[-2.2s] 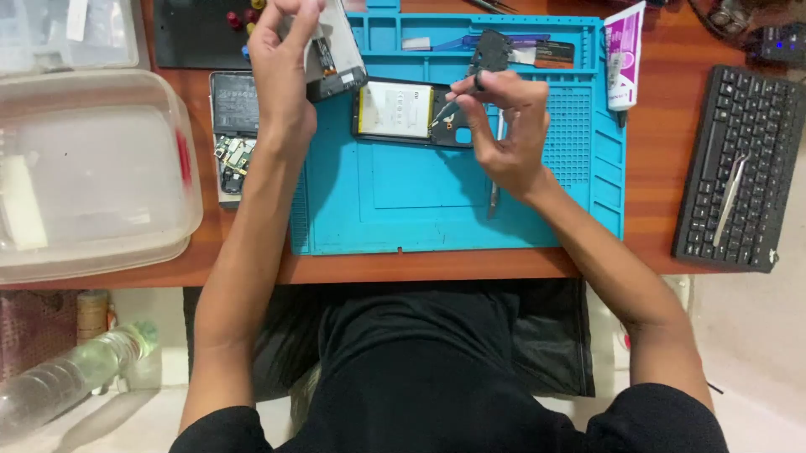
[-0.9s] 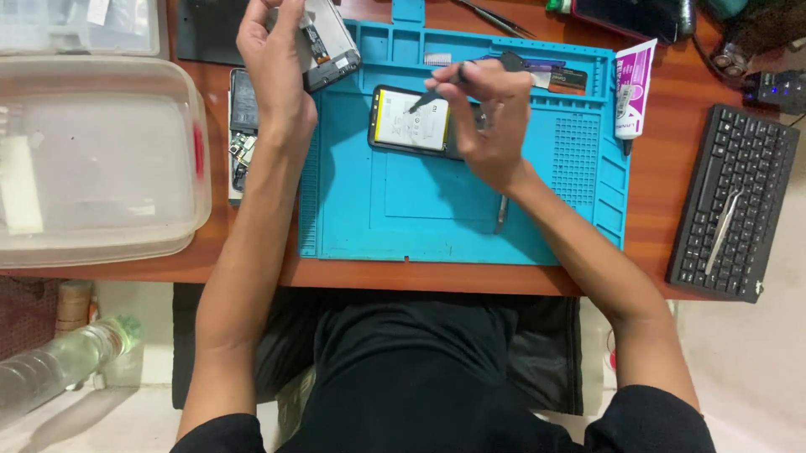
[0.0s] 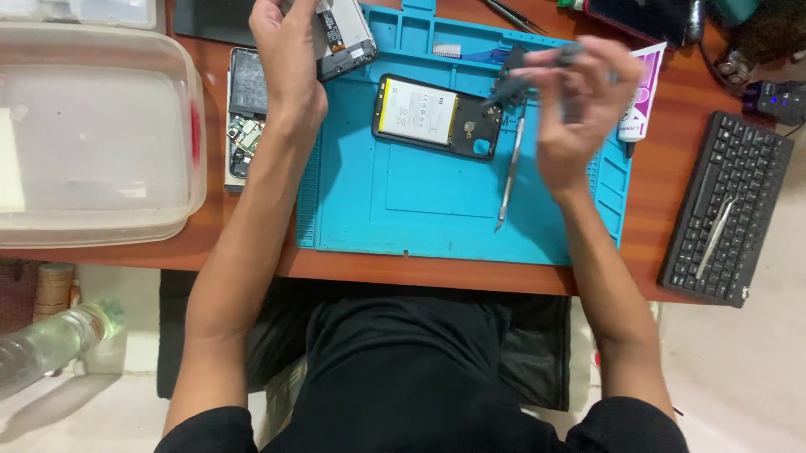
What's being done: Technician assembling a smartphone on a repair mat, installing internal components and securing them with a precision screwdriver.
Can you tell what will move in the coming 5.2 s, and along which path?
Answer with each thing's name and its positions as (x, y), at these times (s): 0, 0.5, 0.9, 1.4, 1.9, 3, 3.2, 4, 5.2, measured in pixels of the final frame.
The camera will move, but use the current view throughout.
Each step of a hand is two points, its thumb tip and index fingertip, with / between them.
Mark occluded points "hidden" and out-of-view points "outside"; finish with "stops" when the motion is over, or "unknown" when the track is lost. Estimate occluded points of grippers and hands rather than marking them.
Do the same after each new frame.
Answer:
opened smartphone chassis: (331, 16) (350, 18) (363, 23) (369, 25) (370, 26) (461, 78) (479, 101) (481, 111) (471, 92)
precision screwdriver: (529, 78) (604, 81) (583, 90) (618, 79) (603, 78) (623, 111) (537, 152) (533, 150) (603, 96)
left hand: outside outside outside/(353, 2) outside/(364, 7) (358, 2)/(363, 8) (465, 90)/(460, 96) (488, 116)/(484, 121) (488, 132)/(494, 128) (482, 101)/(495, 90)
right hand: (548, 66)/(586, 43) (632, 62)/(667, 56) (596, 78)/(635, 60) (638, 66)/(678, 48) (604, 68)/(617, 53) (568, 106)/(566, 100) (484, 148)/(499, 115) (494, 124)/(489, 122) (590, 91)/(596, 89)

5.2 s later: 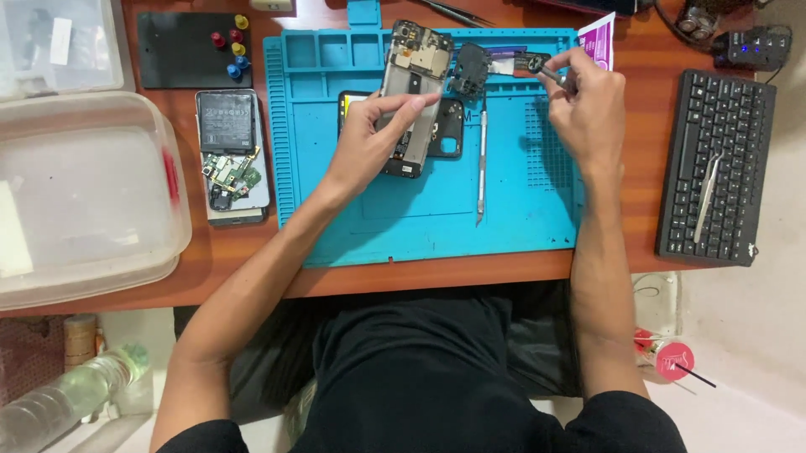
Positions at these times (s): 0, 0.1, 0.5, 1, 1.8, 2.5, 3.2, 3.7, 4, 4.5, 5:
opened smartphone chassis: (412, 98) (406, 95) (401, 90) (403, 88) (362, 65) (361, 69) (363, 72) (368, 72) stops
precision screwdriver: (555, 78) (557, 77) (535, 88) (553, 53) (461, 115) (436, 154) stops
left hand: (422, 105)/(437, 92) (416, 101)/(432, 92) (412, 94)/(429, 88) (401, 88)/(364, 22) (353, 56)/(339, 20) (327, 58)/(344, 16) (332, 61)/(344, 17) (342, 65)/(344, 21) stops
right hand: (542, 76)/(548, 72) (541, 78)/(549, 76) (517, 101)/(521, 91) (553, 61)/(535, 56) (457, 125)/(464, 109) (423, 164)/(421, 147) (427, 166)/(425, 148) stops

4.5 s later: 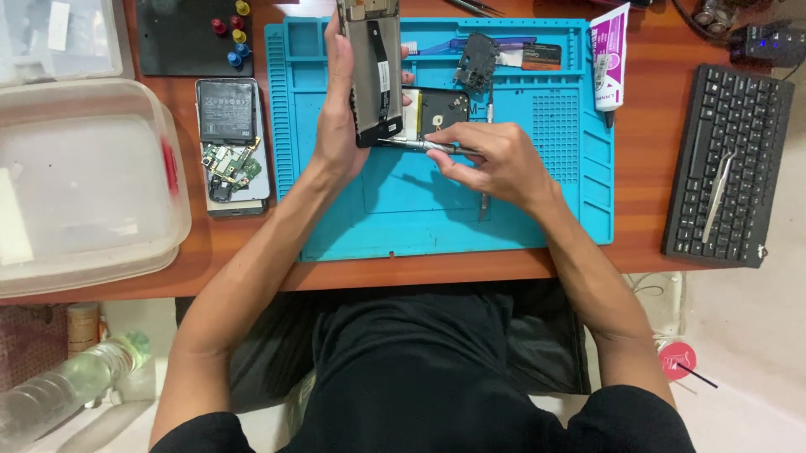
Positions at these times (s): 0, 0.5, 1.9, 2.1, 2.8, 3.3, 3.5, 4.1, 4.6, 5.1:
opened smartphone chassis: (374, 62) (376, 61) (366, 60) (366, 60) (369, 60) (374, 63) (375, 64) (398, 79) (402, 77) (389, 72)
precision screwdriver: (440, 147) (441, 150) (447, 143) (450, 139) (445, 145) (491, 95) (488, 96) (452, 140) stops
left hand: (341, 53)/(350, 5) (343, 53)/(349, 8) (320, 36)/(391, 24) (319, 38)/(391, 24) (324, 40)/(393, 25) (325, 38)/(401, 22) (325, 38)/(403, 25) (361, 59)/(415, 38) (370, 66)/(383, 22) (355, 60)/(375, 20)
right hand: (432, 160)/(432, 141) (432, 163)/(426, 140) (437, 153)/(453, 142) (439, 151)/(456, 139) (435, 155)/(451, 144) (485, 106)/(495, 94) (482, 107)/(486, 84) (417, 165)/(429, 134) (416, 163)/(429, 129) (413, 154)/(426, 131)

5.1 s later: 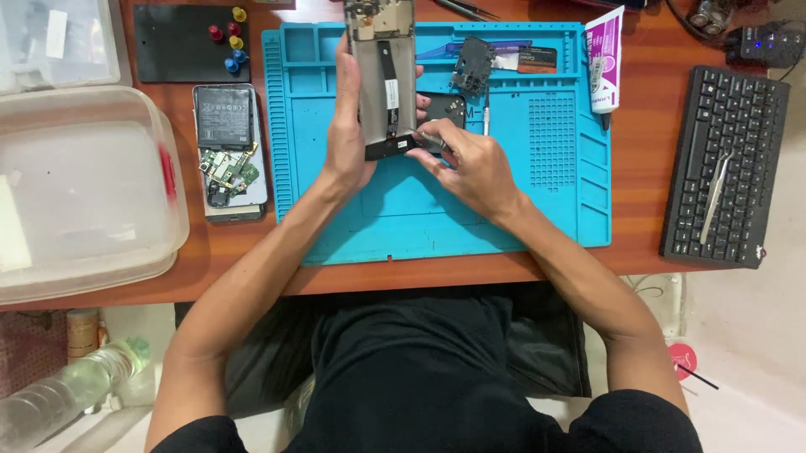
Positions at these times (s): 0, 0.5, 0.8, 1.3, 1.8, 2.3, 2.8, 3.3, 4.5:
opened smartphone chassis: (384, 78) (406, 83) (406, 83) (391, 82) (406, 82) (381, 77) (362, 67) (369, 71) (382, 67)
precision screwdriver: (442, 146) (441, 146) (440, 146) (441, 152) (440, 152) (468, 135) (454, 133) (453, 136) (450, 142)
left hand: (349, 67)/(369, 27) (376, 80)/(394, 35) (376, 80)/(389, 36) (350, 67)/(381, 31) (375, 80)/(390, 33) (334, 53)/(411, 47) (315, 49)/(366, 17) (333, 60)/(334, 11) (361, 85)/(359, 29)
right hand: (409, 159)/(422, 136) (418, 167)/(426, 140) (419, 168)/(427, 140) (410, 169)/(425, 138) (415, 166)/(428, 139) (441, 145)/(454, 130) (441, 148)/(439, 121) (436, 147)/(436, 128) (432, 151)/(449, 136)

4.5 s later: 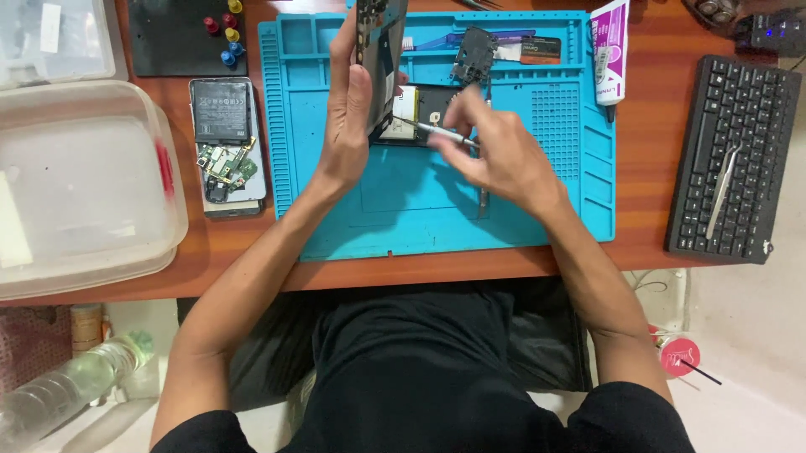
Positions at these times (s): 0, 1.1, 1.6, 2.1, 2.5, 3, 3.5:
opened smartphone chassis: (380, 57) (363, 62) (380, 70) stops
precision screwdriver: (451, 135) (517, 90) (440, 137) (438, 134) (440, 143) (524, 107) (554, 118)
left hand: (359, 76)/(356, 17) (308, 39)/(386, 19) (331, 51)/(405, 37) (326, 46)/(410, 39) (328, 45)/(418, 50) (327, 47)/(407, 36) (325, 45)/(405, 35)
right hand: (433, 144)/(450, 128) (499, 94)/(493, 81) (427, 139)/(406, 112) (436, 126)/(425, 119) (427, 141)/(427, 131) (501, 100)/(488, 74) (546, 118)/(513, 95)

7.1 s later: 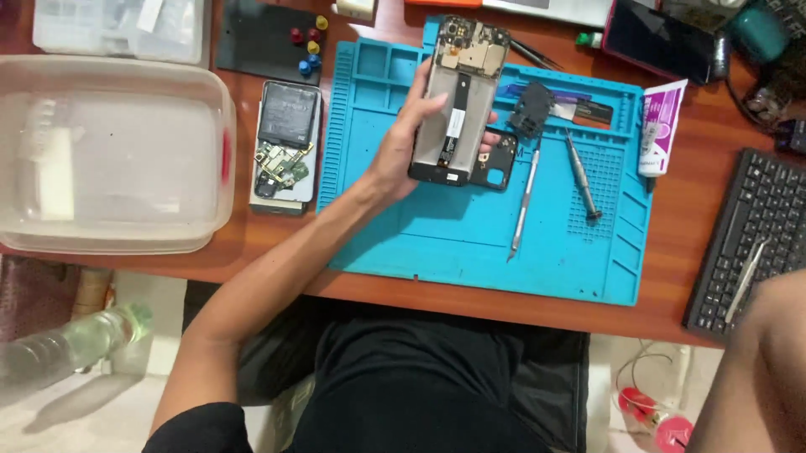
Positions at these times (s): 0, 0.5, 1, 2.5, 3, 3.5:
opened smartphone chassis: (458, 102) (451, 98) (460, 109) (477, 136) (477, 133) (474, 130)
left hand: (442, 98)/(451, 58) (438, 94)/(440, 52) (427, 88)/(464, 65) (464, 113)/(485, 86) (461, 113)/(482, 85) (457, 108)/(477, 80)

